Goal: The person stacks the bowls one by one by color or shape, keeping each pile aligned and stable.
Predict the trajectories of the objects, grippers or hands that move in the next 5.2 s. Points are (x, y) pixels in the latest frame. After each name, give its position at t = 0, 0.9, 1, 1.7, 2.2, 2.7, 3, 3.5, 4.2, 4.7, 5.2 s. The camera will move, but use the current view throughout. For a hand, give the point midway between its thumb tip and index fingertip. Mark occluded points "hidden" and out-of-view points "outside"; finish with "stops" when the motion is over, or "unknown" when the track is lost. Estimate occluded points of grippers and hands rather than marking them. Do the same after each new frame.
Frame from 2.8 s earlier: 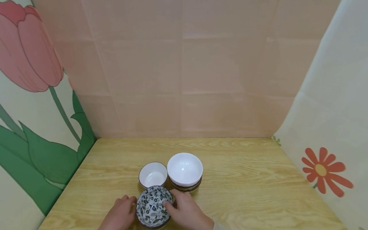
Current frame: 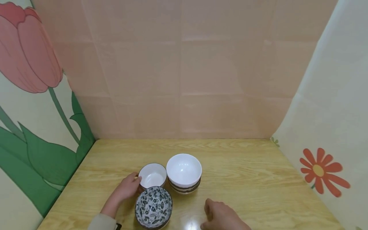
white bowl with dark rim: (152, 177) (149, 174) (147, 173) (136, 169) (138, 177) (145, 192) (147, 196) (148, 198) (150, 201) (152, 203) (153, 204)
left hand: (150, 176) (148, 176) (146, 175) (134, 171) (136, 178) (143, 190) (144, 193) (145, 195) (148, 198) stops
right hand: (214, 220) (212, 216) (212, 215) (214, 214) (214, 214) (215, 215) (213, 211) (208, 208) (209, 210) stops

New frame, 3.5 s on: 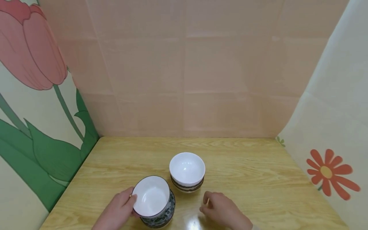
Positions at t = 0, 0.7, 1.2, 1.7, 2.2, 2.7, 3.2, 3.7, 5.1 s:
white bowl with dark rim: (151, 197) (153, 200) (155, 201) stops

